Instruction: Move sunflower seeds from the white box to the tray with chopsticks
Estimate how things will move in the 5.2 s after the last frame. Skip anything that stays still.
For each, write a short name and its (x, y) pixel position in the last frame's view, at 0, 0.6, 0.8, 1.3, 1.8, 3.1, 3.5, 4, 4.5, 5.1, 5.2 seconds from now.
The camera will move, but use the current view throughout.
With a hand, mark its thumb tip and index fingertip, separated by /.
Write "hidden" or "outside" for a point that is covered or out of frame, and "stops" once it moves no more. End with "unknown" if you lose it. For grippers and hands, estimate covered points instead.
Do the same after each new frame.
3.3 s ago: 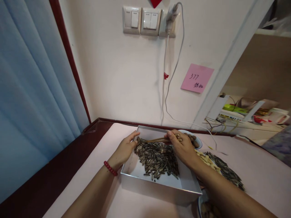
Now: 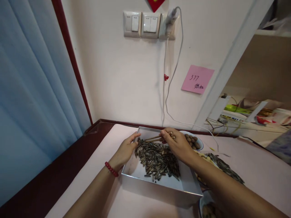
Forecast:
pair of wooden chopsticks: (157, 139) (161, 143) (157, 143) (165, 143) (282, 158) (159, 152) (179, 153) outside (220, 155) (163, 150) (163, 150)
right hand: (162, 132)/(161, 137) (169, 134)/(166, 140) (162, 135)/(162, 142) (173, 135)/(170, 139) outside (168, 146)/(166, 154) (195, 147)/(187, 151) outside (261, 159)/(240, 157) (169, 144)/(169, 152) (169, 144)/(169, 152)

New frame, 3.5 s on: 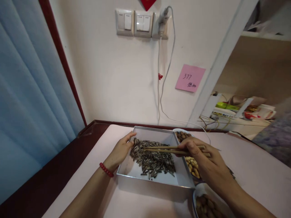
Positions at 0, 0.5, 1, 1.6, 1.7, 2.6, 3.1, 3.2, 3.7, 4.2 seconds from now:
pair of wooden chopsticks: (173, 150) (272, 157) (210, 149) (157, 148) (158, 148) outside (252, 164) (229, 165) (181, 157) (180, 155)
right hand: (187, 143)/(180, 148) outside (245, 150)/(227, 150) (163, 141)/(164, 150) (163, 141)/(164, 150) outside outside/(278, 165) (266, 169)/(246, 167) (190, 154)/(189, 162) (192, 152)/(188, 159)

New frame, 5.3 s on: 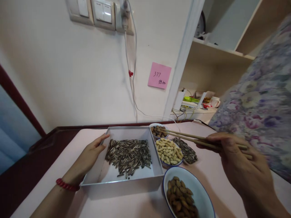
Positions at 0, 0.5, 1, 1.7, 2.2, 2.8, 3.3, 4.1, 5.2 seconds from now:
pair of wooden chopsticks: (201, 140) (160, 154) (147, 151) (146, 148) (145, 149) (221, 143) (210, 148) (130, 151) (238, 166)
right hand: (224, 140)/(212, 138) (166, 149)/(167, 158) (155, 147)/(154, 154) (153, 143)/(152, 150) (151, 143)/(151, 150) (251, 144)/(237, 143) (246, 151)/(230, 148) (135, 144)/(138, 153) (266, 176)/(252, 170)

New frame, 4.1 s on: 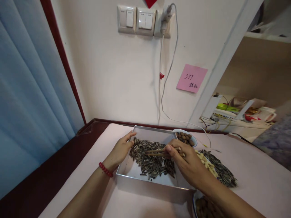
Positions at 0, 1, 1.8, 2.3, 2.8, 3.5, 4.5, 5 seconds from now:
pair of wooden chopsticks: (162, 152) outside (176, 156) (156, 149) (164, 150) outside (165, 146) (158, 143)
right hand: (168, 146)/(169, 156) outside (190, 152)/(183, 157) (161, 141)/(162, 150) (172, 145)/(171, 153) outside (173, 136)/(167, 141) (164, 133)/(161, 138)

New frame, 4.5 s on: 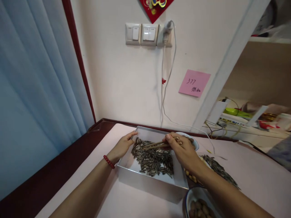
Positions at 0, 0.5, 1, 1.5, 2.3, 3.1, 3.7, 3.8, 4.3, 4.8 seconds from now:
pair of wooden chopsticks: (160, 145) (155, 142) (218, 139) (271, 165) (167, 143) (147, 140) (232, 142) (264, 152) (262, 171) (199, 151)
left hand: (135, 140)/(139, 132) (135, 140)/(139, 133) (137, 137)/(140, 131) (137, 133)/(139, 129) (136, 138)/(139, 132) (134, 140)/(139, 133) (135, 137)/(138, 131) (135, 137)/(138, 130) (135, 135)/(137, 129) (135, 138)/(139, 131)
right hand: (167, 136)/(163, 141) (161, 133)/(159, 138) (244, 136)/(230, 137) outside (177, 138)/(173, 142) (153, 133)/(153, 141) (271, 145)/(250, 143) outside/(287, 151) outside/(274, 172) unknown

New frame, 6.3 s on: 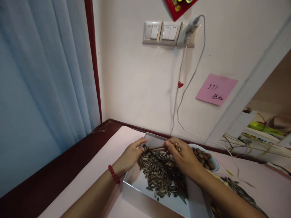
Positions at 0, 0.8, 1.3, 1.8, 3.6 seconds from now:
pair of wooden chopsticks: (159, 148) (241, 170) outside hidden outside
right hand: (167, 142)/(166, 149) (267, 171)/(247, 165) outside unknown

